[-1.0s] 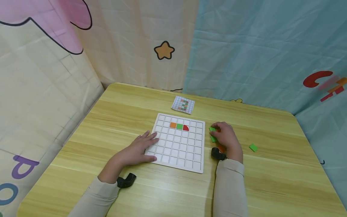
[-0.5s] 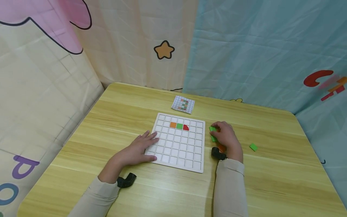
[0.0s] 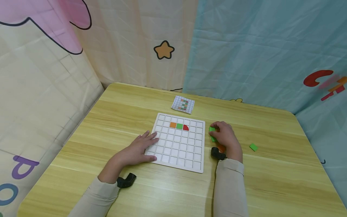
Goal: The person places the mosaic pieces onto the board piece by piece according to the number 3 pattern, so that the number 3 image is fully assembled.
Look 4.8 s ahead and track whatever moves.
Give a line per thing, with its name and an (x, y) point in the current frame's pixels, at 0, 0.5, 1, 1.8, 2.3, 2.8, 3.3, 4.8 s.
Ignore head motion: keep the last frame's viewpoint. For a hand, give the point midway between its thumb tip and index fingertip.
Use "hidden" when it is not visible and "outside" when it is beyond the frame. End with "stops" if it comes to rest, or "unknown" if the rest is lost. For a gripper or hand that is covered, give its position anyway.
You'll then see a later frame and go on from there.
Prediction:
green square mosaic tile: (212, 130) (212, 129) (208, 126) (193, 128) (188, 130) (186, 131) stops
right hand: (210, 130) (210, 129) (206, 127) (190, 130) (186, 133) (183, 134) (183, 134) (202, 126)

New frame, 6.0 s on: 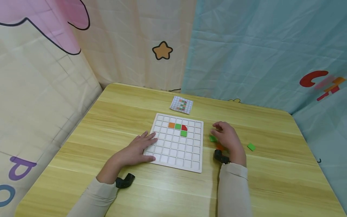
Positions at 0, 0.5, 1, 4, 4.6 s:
orange square mosaic tile: (217, 133) (217, 133) (217, 132) (213, 129) (197, 133)
right hand: (212, 129) (216, 132) (215, 133) (210, 130) (193, 134)

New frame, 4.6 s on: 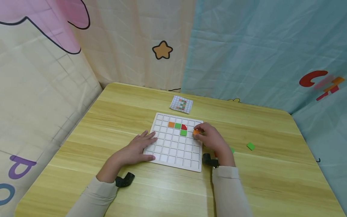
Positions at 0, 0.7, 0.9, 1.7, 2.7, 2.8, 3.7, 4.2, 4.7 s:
orange square mosaic tile: (196, 132) (185, 137) (184, 137) stops
right hand: (193, 134) (182, 138) (181, 139) (180, 141) (187, 134) (190, 133) (209, 133) (209, 138) (211, 139)

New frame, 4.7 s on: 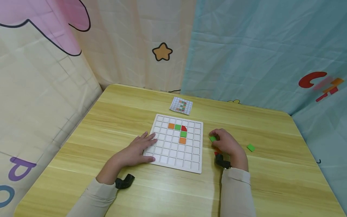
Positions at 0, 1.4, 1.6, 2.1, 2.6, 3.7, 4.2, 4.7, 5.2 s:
green square mosaic tile: (213, 139) (211, 137) (211, 137) (210, 135) (196, 132) (179, 136) (176, 138) stops
right hand: (211, 140) (208, 138) (209, 138) (207, 136) (193, 134) (176, 138) (172, 139) stops

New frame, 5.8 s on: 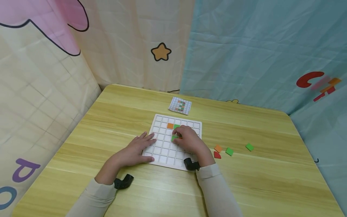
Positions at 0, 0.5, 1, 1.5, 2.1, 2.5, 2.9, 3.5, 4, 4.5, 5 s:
green square mosaic tile: (229, 152) (229, 152) (229, 152) (229, 152) (229, 152) (229, 152) (229, 151) (230, 152) (229, 152) (229, 150) (221, 145)
right hand: (171, 139) (176, 136) (191, 133) (208, 138) (226, 148) (230, 150) (230, 151) (228, 153) (228, 154) (228, 151) (218, 146)

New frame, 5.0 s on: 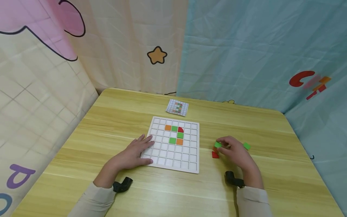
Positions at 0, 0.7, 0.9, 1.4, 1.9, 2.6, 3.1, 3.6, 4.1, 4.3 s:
green square mosaic tile: (218, 145) (201, 142) (196, 142) (187, 143) (182, 146) (179, 147) stops
right hand: (216, 146) (198, 143) (194, 144) (185, 145) (178, 148) (177, 150) (177, 150) (177, 149) (184, 145) (192, 143)

